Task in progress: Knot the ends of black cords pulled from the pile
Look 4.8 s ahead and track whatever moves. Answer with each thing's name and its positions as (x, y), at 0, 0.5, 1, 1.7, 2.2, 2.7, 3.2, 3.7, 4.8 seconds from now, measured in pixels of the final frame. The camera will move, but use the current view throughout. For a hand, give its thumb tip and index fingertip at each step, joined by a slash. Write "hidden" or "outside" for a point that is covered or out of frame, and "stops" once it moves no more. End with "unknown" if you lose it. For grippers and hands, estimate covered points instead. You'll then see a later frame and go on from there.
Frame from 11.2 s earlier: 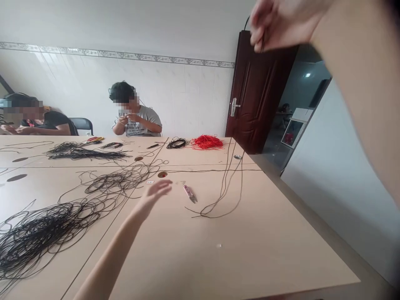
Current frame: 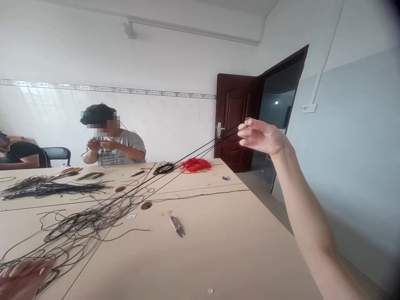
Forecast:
bunch of thin black cords: (184, 160) (183, 169) (196, 243) (189, 257) (190, 254) (197, 257) (199, 253) (200, 250) (207, 251)
right hand: (246, 122)/(251, 124) (248, 128)/(258, 131) (206, 164)/(207, 172) (193, 232)/(193, 240) (200, 226)/(207, 235) (211, 228)/(219, 235) (206, 216)/(208, 229) (205, 208)/(206, 220) (217, 213)/(219, 220)

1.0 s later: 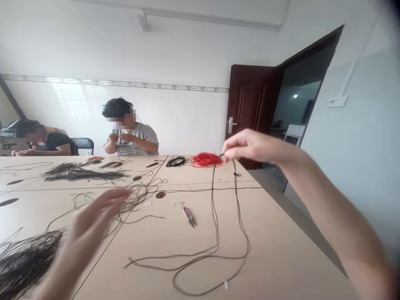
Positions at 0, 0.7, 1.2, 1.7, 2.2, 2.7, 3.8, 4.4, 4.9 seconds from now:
bunch of thin black cords: (217, 233) (210, 246) (210, 243) (217, 247) (219, 243) (221, 240) (224, 242) (223, 250) (223, 249)
right hand: (226, 156)/(227, 164) (213, 222)/(212, 230) (220, 217)/(226, 226) (231, 220)/(239, 228) (226, 208)/(229, 221) (223, 200)/(224, 212) (234, 206)/(236, 213) (227, 227)/(229, 239) (227, 226)/(229, 238)

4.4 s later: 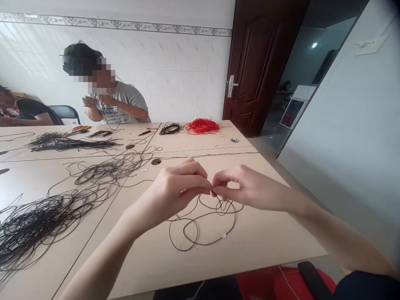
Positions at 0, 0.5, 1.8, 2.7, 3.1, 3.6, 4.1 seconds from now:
bunch of thin black cords: (209, 212) (210, 211) (208, 210) (205, 195) (204, 197) (207, 192) (207, 190)
left hand: (206, 185)/(212, 195) (205, 184)/(210, 183) unknown
right hand: (216, 191)/(218, 202) (216, 189)/(217, 200) (218, 183)/(220, 190) (219, 160)/(222, 168) (217, 185)/(216, 196) (212, 168)/(210, 174) (212, 163)/(210, 170)

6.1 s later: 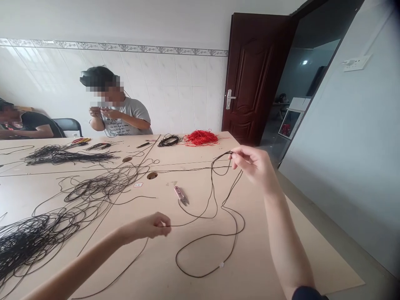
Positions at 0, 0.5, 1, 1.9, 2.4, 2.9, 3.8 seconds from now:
bunch of thin black cords: (216, 212) (214, 216) (217, 210) (224, 207) (226, 207) (224, 210) (218, 212)
left hand: (170, 231)/(163, 234) (175, 242)/(191, 235) (148, 269)/(172, 260) (223, 186)/(228, 184) (222, 181)/(227, 179) (224, 183)/(229, 180) (200, 199)/(204, 205)
right hand: (233, 155)/(232, 163) (233, 157)/(232, 166) (236, 155)/(234, 163) (221, 160)/(219, 168) (222, 157)/(221, 166) (220, 156)/(219, 164) (221, 163)/(222, 173)

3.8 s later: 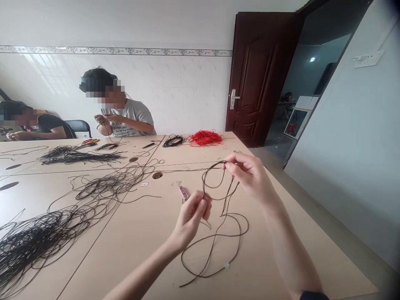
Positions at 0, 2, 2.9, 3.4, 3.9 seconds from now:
bunch of thin black cords: (223, 212) (220, 207) (224, 200) (225, 215) (219, 220)
left hand: (204, 199)/(208, 205) (100, 77)/(108, 78) (239, 229)/(229, 249) unknown
right hand: (226, 164)/(226, 173) (223, 185)/(229, 197) (224, 169)/(223, 177) (234, 161)/(232, 171) (226, 174)/(225, 184)

